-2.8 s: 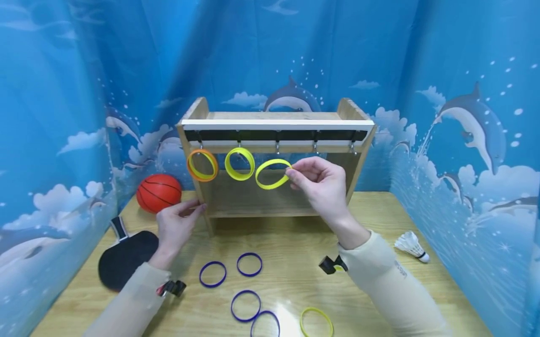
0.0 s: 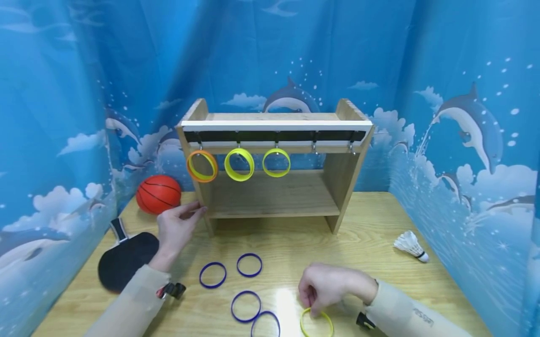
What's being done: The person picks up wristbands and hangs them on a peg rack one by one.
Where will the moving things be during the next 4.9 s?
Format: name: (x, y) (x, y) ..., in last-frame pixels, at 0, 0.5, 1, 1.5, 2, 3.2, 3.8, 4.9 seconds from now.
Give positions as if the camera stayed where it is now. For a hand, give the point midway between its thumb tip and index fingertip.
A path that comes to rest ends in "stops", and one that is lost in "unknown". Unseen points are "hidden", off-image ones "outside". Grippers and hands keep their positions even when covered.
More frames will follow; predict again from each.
yellow wristband: (316, 324) (318, 323) (314, 311) (289, 247) (273, 172) (277, 164) stops
right hand: (311, 313) (314, 310) (313, 296) (291, 238) (285, 167) (290, 181) (265, 272) (269, 318)

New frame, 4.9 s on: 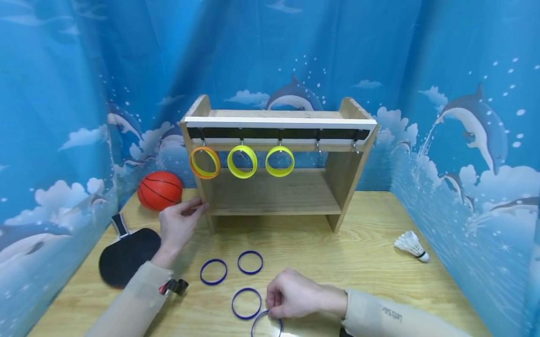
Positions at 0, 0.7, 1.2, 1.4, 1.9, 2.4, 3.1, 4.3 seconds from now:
blue wristband: (267, 325) (270, 324) (274, 286) (284, 251) (322, 172) (324, 158) (319, 163) (314, 166)
right hand: (270, 316) (274, 315) (280, 274) (294, 241) (340, 170) (341, 161) (330, 171) (317, 181)

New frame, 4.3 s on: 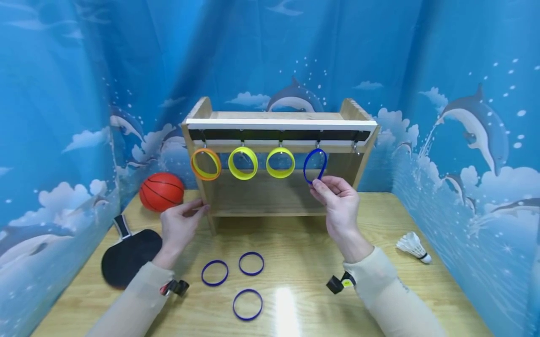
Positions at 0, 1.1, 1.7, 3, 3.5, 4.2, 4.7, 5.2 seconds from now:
blue wristband: (247, 305) (247, 305) (247, 305) (248, 305) (255, 286) (309, 180) (322, 162) (319, 164)
right hand: (317, 182) (265, 250) (251, 293) (250, 292) (257, 275) (325, 176) (336, 158) (331, 166)

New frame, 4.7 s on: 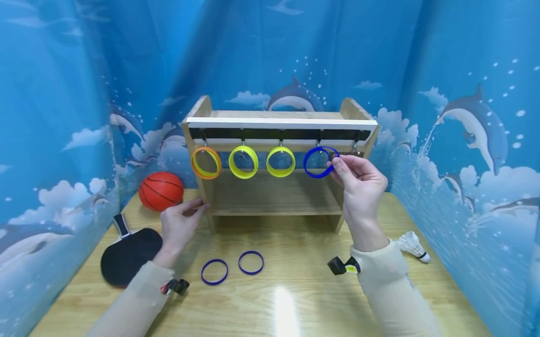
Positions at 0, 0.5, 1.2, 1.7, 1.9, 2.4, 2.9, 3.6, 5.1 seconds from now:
blue wristband: (251, 262) (251, 262) (251, 262) (251, 262) (251, 262) (251, 262) (251, 263) (251, 268) (346, 176)
right hand: (336, 157) (332, 165) (326, 172) (313, 194) (297, 212) (257, 258) (255, 260) (256, 260) (361, 176)

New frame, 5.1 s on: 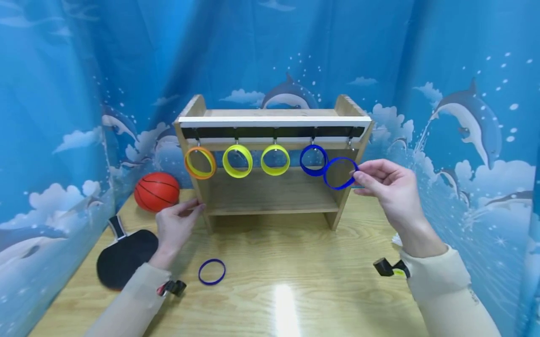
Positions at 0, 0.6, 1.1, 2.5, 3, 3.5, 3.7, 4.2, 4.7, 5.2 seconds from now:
blue wristband: (341, 173) (349, 161) stops
blue wristband: (212, 271) (212, 271) (212, 271) (212, 271) (212, 271) (217, 273) (220, 274) (234, 259) (300, 204) (353, 161)
right hand: (356, 173) (361, 168) (359, 170) (239, 254) (219, 264) (224, 263) (227, 264) (242, 249) (314, 200) (370, 158)

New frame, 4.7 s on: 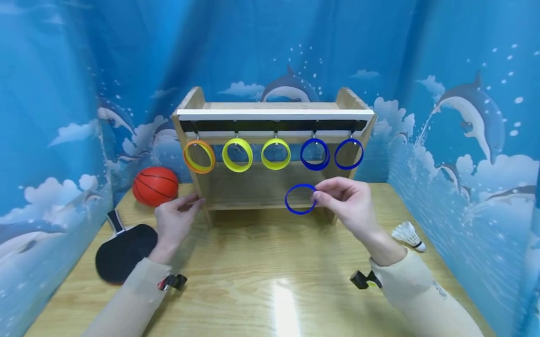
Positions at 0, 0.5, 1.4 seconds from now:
blue wristband: (301, 199) (355, 155) (348, 154)
right hand: (315, 195) (373, 152) (361, 163)

